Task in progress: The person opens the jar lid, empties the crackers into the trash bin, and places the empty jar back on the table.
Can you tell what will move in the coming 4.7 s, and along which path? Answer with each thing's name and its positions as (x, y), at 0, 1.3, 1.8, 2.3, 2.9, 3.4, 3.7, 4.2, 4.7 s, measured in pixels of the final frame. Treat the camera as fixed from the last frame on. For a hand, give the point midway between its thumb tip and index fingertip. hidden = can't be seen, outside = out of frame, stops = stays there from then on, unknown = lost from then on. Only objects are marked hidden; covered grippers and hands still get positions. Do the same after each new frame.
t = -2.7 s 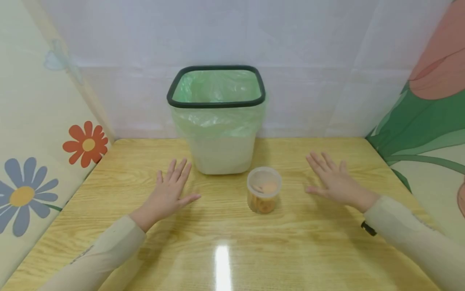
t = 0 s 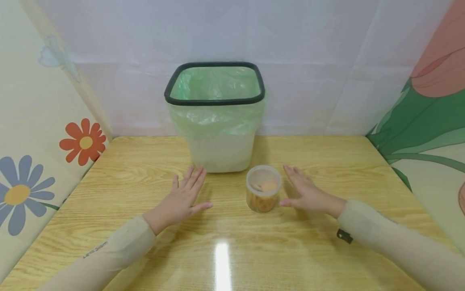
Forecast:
right hand: (274, 184) (268, 188) (264, 186) (262, 185) (259, 185) stops

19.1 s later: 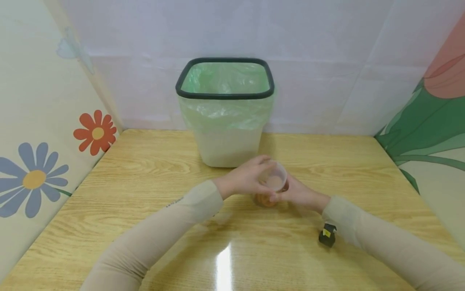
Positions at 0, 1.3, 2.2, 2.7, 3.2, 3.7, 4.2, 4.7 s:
translucent round plastic jar lid: (270, 175) (271, 173) (267, 173) (262, 173) (258, 172) (253, 171) (251, 171) (248, 171)

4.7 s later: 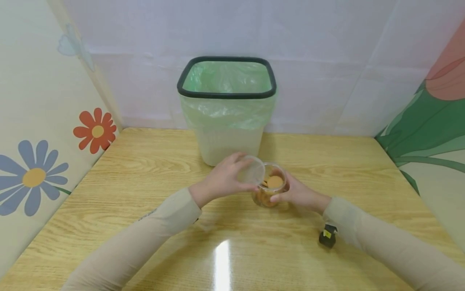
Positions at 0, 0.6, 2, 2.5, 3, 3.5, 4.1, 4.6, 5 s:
translucent round plastic jar lid: (248, 171) (243, 171) (237, 174) (233, 176) (231, 179) (230, 180) (230, 182) stops
left hand: (248, 175) (243, 174) (235, 176) (231, 179) (229, 182) (228, 183) (227, 185) stops

